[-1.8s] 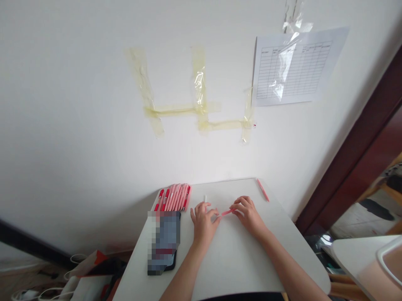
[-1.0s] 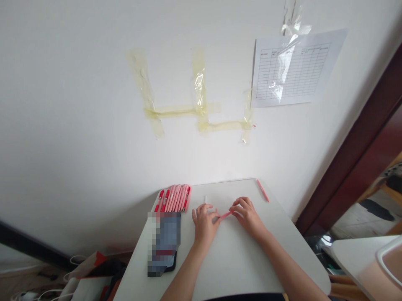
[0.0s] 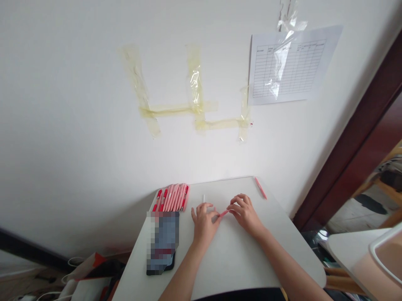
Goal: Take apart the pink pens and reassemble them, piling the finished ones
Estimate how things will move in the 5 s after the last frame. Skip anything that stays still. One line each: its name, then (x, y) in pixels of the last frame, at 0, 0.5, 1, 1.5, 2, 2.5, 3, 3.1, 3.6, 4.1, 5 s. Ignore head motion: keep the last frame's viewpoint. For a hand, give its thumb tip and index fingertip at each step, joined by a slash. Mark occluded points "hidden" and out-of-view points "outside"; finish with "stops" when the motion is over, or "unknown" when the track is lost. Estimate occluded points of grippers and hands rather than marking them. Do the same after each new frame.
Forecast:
pink pen upper barrel: (224, 213) (226, 213) (226, 212) (226, 212) (227, 210) (227, 210) (228, 208) (228, 208) (228, 207) (232, 204) (231, 205)
small white pen plunger: hidden hidden hidden hidden hidden hidden (219, 222) (219, 222) (217, 218) (216, 215) (217, 212)
left hand: (220, 218)/(220, 218) (219, 218)/(220, 217) (219, 219)/(221, 218) (218, 218)/(219, 217) (215, 215)/(216, 208) (220, 235)/(214, 219) (215, 234)/(216, 226) (217, 231)/(217, 225) (224, 224)/(219, 219) (215, 217)/(216, 219) (217, 214)/(215, 214)
right hand: (232, 209)/(226, 210) (233, 209)/(228, 210) (232, 208)/(230, 207) (233, 207)/(231, 209) (233, 207)/(231, 208) (234, 207)/(231, 208) (234, 206)/(232, 207) (234, 206)/(232, 206) (234, 205)/(232, 205) (237, 202)/(235, 202) (238, 203)/(234, 198)

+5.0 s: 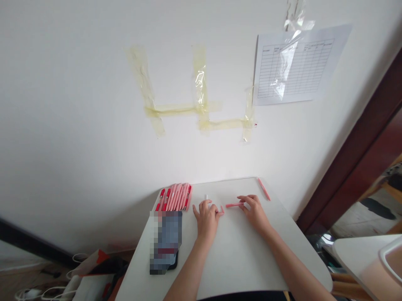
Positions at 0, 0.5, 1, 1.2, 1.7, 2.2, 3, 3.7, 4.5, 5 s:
white pen refill: (207, 197) (207, 197) (207, 197) (207, 197) (207, 197) (207, 203) (224, 208) (226, 206) (228, 202) (229, 203)
pink pen lower barrel: hidden hidden hidden hidden hidden (205, 212) (217, 213) (213, 209) (204, 206) (204, 208)
left hand: (220, 214)/(218, 214) (219, 214)/(217, 213) (219, 215)/(217, 213) (217, 215)/(217, 213) (208, 211)/(208, 210) (204, 209)/(203, 212) (216, 213)/(217, 212) (210, 210)/(212, 210) (203, 207)/(200, 210) (202, 208)/(198, 210)
right hand: (241, 204)/(237, 199) (242, 206)/(237, 206) (237, 209)/(233, 206) (236, 210)/(232, 205) (237, 216)/(229, 207) (232, 215)/(230, 204) (235, 210)/(229, 203) (237, 205)/(236, 205) stops

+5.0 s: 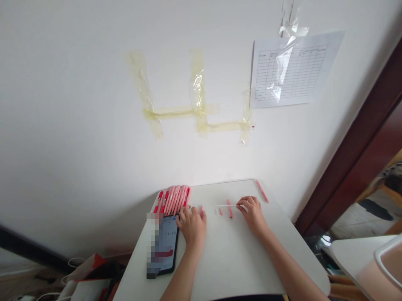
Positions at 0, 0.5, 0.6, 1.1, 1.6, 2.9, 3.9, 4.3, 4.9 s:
white pen refill: (227, 205) (227, 204) (227, 204) (227, 204) (225, 211) (214, 211) stops
pink pen lower barrel: (202, 210) (202, 210) (202, 210) (201, 210) hidden hidden (201, 213) (203, 210) (220, 217)
left hand: (200, 211)/(197, 212) (202, 212)/(199, 214) (201, 212)/(198, 214) (201, 211)/(197, 213) (215, 215)/(215, 211) (212, 219)/(212, 221) (201, 211)/(199, 212) (201, 213)/(201, 213) (217, 218)/(218, 218)
right hand: (238, 205)/(236, 206) (238, 205)/(237, 206) (238, 205)/(237, 206) (239, 205)/(237, 205) (237, 207)/(235, 208) (238, 209)/(236, 204) (238, 209)/(234, 206) (238, 208)/(234, 206) (231, 215)/(227, 211)

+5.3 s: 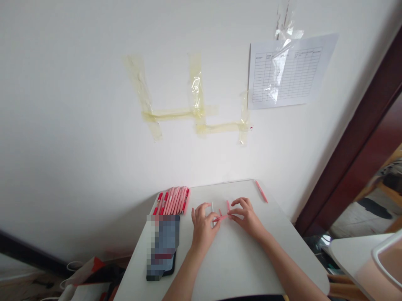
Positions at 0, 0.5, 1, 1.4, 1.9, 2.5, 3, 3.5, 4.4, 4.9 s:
pink pen lower barrel: (221, 218) (215, 213) (199, 213) (200, 213) hidden hidden hidden hidden hidden hidden
small metal pen spring: hidden (233, 208) (233, 208) (232, 209) (230, 211) (224, 218) (224, 218) (207, 214) stops
left hand: (218, 219)/(219, 220) (211, 215)/(211, 215) (199, 214)/(198, 217) (199, 215)/(197, 217) (214, 217)/(215, 216) (221, 222)/(222, 219) (219, 221)/(222, 220) (204, 215)/(207, 216) stops
right hand: (230, 215)/(227, 215) (235, 209)/(232, 209) (235, 209)/(232, 209) (235, 209)/(232, 209) (232, 212)/(230, 212) (228, 218)/(225, 218) (227, 219)/(225, 219) (232, 213)/(229, 212) (240, 210)/(234, 204) (239, 209)/(234, 206)

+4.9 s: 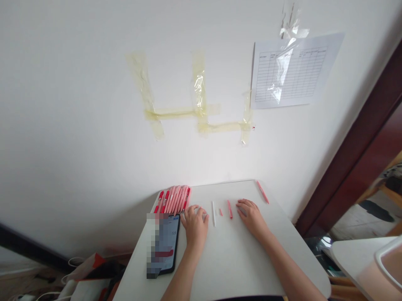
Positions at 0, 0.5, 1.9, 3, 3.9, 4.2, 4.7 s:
white pen refill: (214, 213) (214, 213) (214, 213) (212, 213) (224, 206) stops
left hand: (204, 215)/(205, 214) (195, 215)/(198, 213) (206, 215)/(207, 213) (205, 214)/(207, 215) stops
right hand: (239, 209)/(235, 206) (240, 209)/(235, 206) (219, 201)/(212, 203) (215, 201)/(215, 205) (236, 204)/(232, 206) stops

